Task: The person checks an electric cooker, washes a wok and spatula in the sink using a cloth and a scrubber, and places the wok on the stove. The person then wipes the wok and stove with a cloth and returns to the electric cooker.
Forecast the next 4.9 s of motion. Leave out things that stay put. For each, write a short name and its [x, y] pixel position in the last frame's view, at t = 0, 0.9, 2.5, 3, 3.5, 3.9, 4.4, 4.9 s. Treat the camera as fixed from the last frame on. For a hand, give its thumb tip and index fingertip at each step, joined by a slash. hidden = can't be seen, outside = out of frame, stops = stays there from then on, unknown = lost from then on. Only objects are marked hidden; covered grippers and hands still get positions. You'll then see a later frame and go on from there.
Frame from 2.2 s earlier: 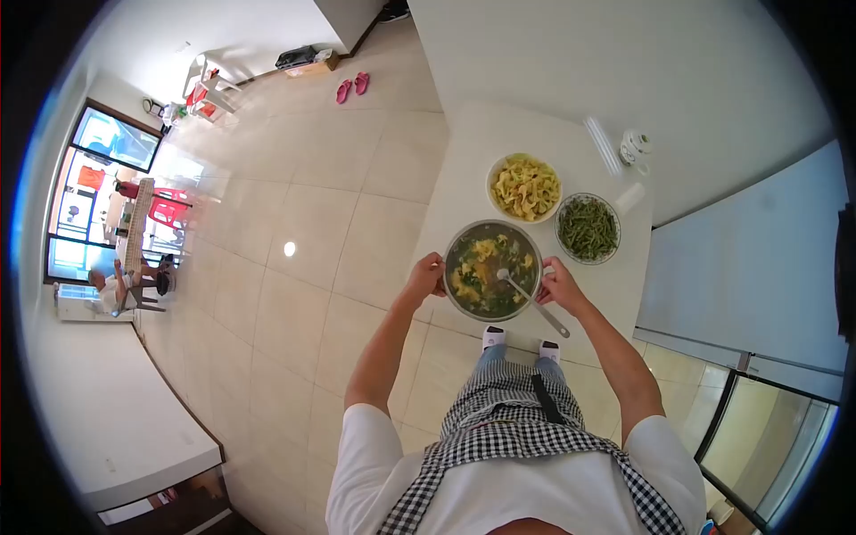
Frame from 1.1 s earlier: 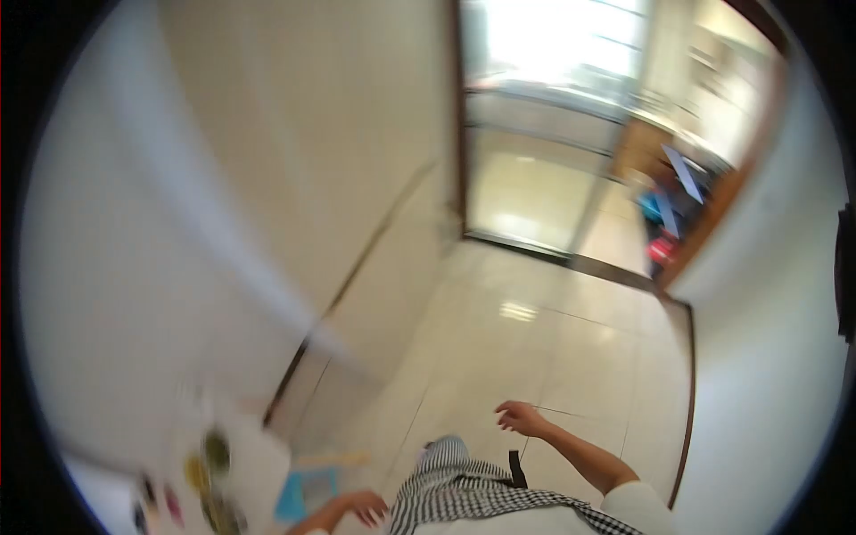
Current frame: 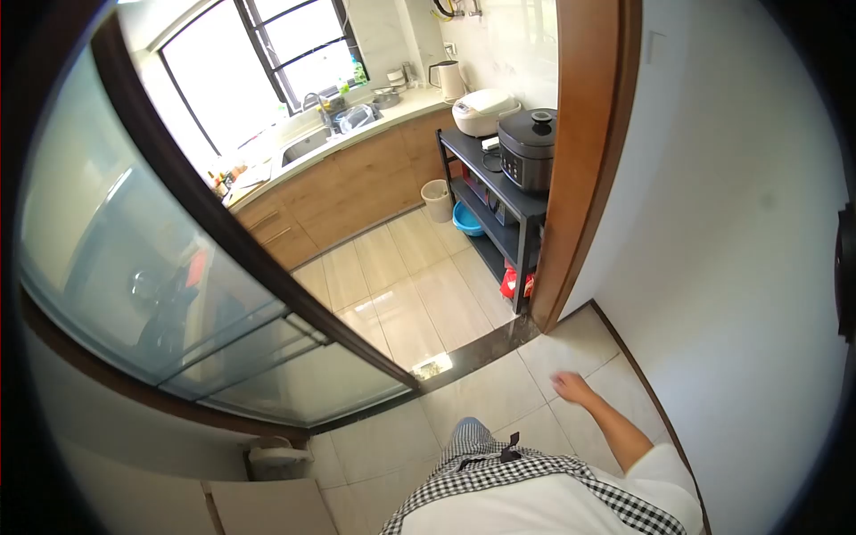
black wok: hidden hidden [149, 343] [149, 343] [149, 343] [149, 343] [146, 338] [156, 296]
left hand: [408, 471]/[409, 468] [407, 204]/[409, 205] [409, 178]/[411, 180] unknown
right hand: [556, 385]/[556, 384] [523, 124]/[527, 115] [525, 116]/[530, 108] unknown

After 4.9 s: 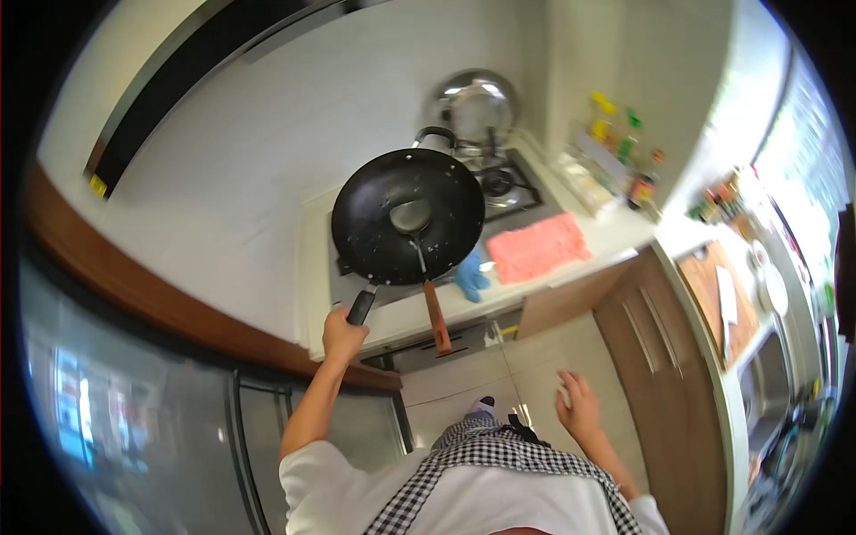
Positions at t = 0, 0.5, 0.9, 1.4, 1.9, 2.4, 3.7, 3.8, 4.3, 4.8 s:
black wok: [408, 217] [712, 354] [772, 403] [762, 405] [758, 399] stops
metal spatula with wooden handle: [423, 265] [683, 400] [765, 439] [773, 413] [766, 414] [761, 407] [751, 404] stops
blue cloth: [471, 277] [471, 277] [471, 277] [471, 277] [471, 277] [471, 277] [469, 261] [457, 258] [604, 239] [689, 227]
left hand: [362, 328]/[357, 324] [628, 445]/[632, 441] [733, 420]/[735, 417] [750, 389]/[748, 384] [750, 389]/[749, 385] [761, 414]/[756, 417] [512, 280]/[485, 270] [486, 268]/[452, 260] [619, 241]/[614, 226] [689, 231]/[693, 222]
right hand: [560, 399]/[563, 377] [665, 500]/[689, 490] [749, 476]/[760, 472] [761, 435]/[766, 430] [756, 430]/[761, 426] [802, 414]/[804, 414] [770, 404]/[767, 408] [776, 396]/[775, 401] [767, 403]/[769, 401] [765, 434]/[768, 428]

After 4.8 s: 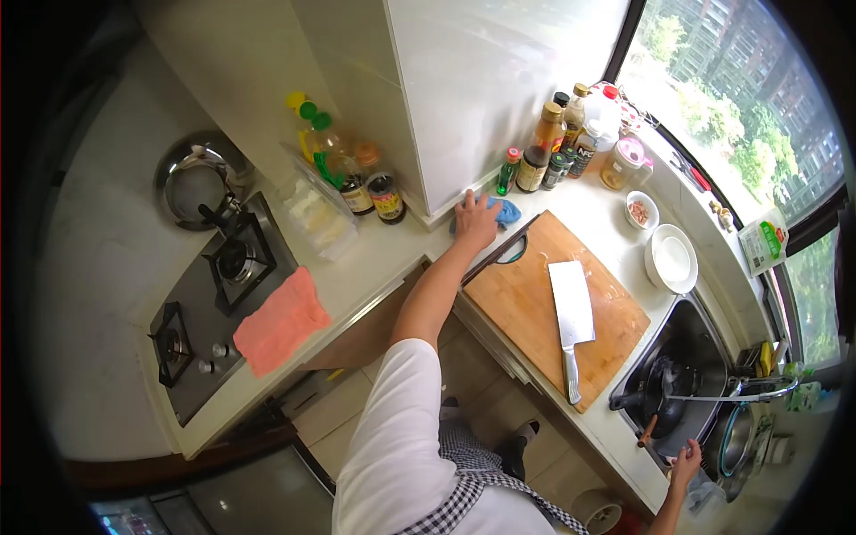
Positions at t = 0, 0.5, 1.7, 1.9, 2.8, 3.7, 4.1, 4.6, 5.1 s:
metal spatula with wooden handle: [658, 412] [658, 412] hidden hidden [669, 412] [693, 412] [676, 398] [672, 408] [672, 413]
blue cloth: [498, 213] [451, 258] [226, 317] [214, 324] [693, 425] [684, 385] [685, 405] [685, 391] [679, 400]
left hand: [492, 225]/[498, 207] [432, 267]/[446, 259] [218, 327]/[216, 315] [207, 328]/[207, 318] [654, 437]/[658, 424] [678, 446]/[679, 439] [660, 424]/[660, 417] [661, 420]/[655, 419] [656, 421]/[650, 419]
right hand: [683, 449]/[690, 439] [681, 430]/[688, 418] [675, 399]/[684, 385] [688, 392]/[692, 377] [701, 415]/[701, 412] [688, 389]/[694, 384] [696, 397]/[699, 394] [692, 389]/[695, 387] [688, 394]/[688, 393]

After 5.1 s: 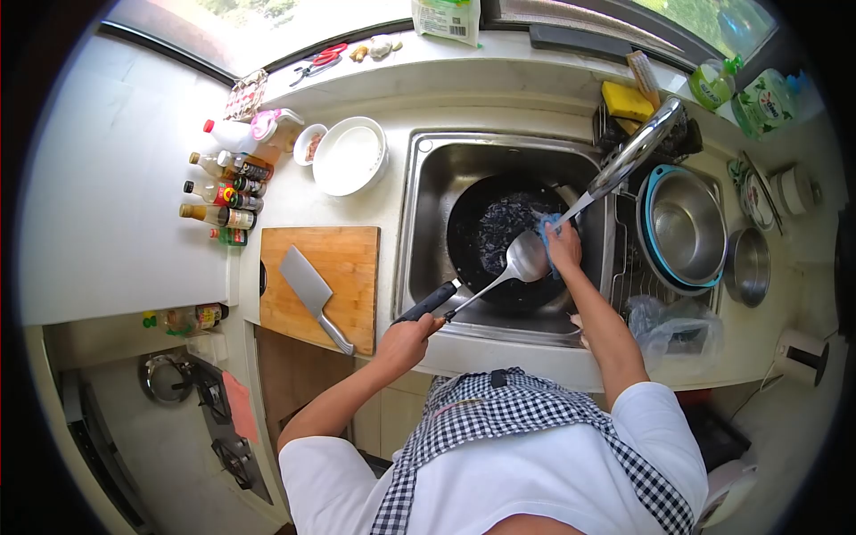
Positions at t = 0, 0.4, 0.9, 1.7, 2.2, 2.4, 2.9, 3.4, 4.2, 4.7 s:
metal spatula with wooden handle: [484, 290] [462, 285] [465, 300] [316, 282] [312, 270] stops
blue cloth: [550, 237] [539, 238] [522, 244] [528, 230] [530, 241] [499, 276] [545, 216] [487, 283] [476, 221] [513, 278]
left hand: [435, 326]/[425, 329] [418, 329]/[408, 333] [424, 352]/[416, 354] [332, 333]/[323, 328] [431, 321]/[425, 309] [448, 326]/[444, 320] [458, 332]/[451, 324] [463, 334]/[457, 325] [464, 345]/[464, 333] [468, 348]/[467, 337]
right hand: [547, 227]/[556, 222] [551, 225]/[544, 220] [514, 225]/[517, 225] [520, 226]/[524, 213] [542, 270]/[523, 254] [507, 299]/[491, 280] [545, 240]/[535, 225] [505, 303]/[486, 282] [477, 240]/[477, 211] [512, 305]/[504, 283]

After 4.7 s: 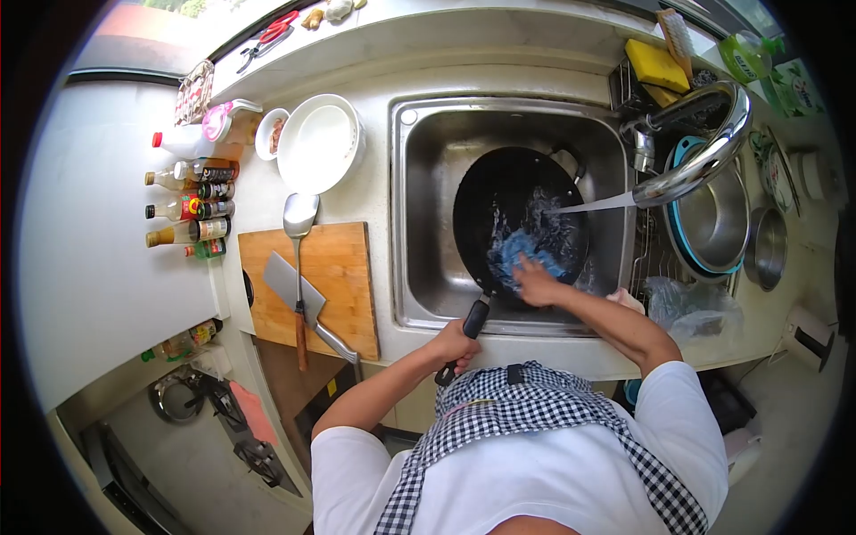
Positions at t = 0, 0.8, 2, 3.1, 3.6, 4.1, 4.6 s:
blue cloth: [522, 257] [529, 240] [552, 236] [631, 239] stops
steel wool scrubber: hidden hidden hidden [728, 117] [713, 94] [573, 269] [535, 234]
right hand: [522, 288]/[512, 263] [517, 277]/[508, 249] [535, 261]/[536, 229] [666, 247]/[664, 228] [707, 94]/[719, 89] [583, 266]/[588, 248] [526, 251]/[519, 243]

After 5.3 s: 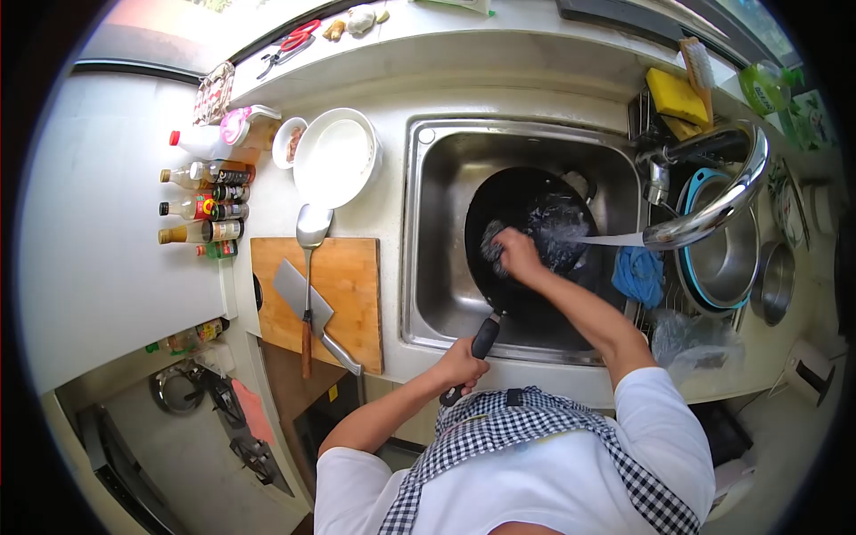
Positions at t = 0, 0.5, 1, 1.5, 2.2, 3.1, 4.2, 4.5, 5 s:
black wok: [531, 242] [527, 248] [525, 249] [532, 265] [539, 267] [538, 272] [532, 258] stops
blue cloth: [638, 273] [638, 273] [638, 273] [638, 273] [638, 273] [635, 263] [486, 227] [554, 234] [502, 210]
steel wool scrubber: [495, 246] [511, 295] [553, 259] [588, 287] [754, 165] [735, 146] hidden hidden hidden
left hand: [489, 368]/[486, 353] [475, 370]/[474, 356] [475, 367]/[474, 354] [479, 372]/[475, 361] [479, 373]/[475, 364] [479, 374]/[471, 365] [480, 373]/[475, 361] stops
right hand: [517, 243]/[506, 235] [525, 293]/[515, 285] [552, 269]/[546, 259] [603, 282]/[574, 250] [755, 182]/[765, 161] [632, 293]/[638, 265] [501, 262]/[488, 233] [560, 274]/[552, 242] [493, 234]/[505, 204]

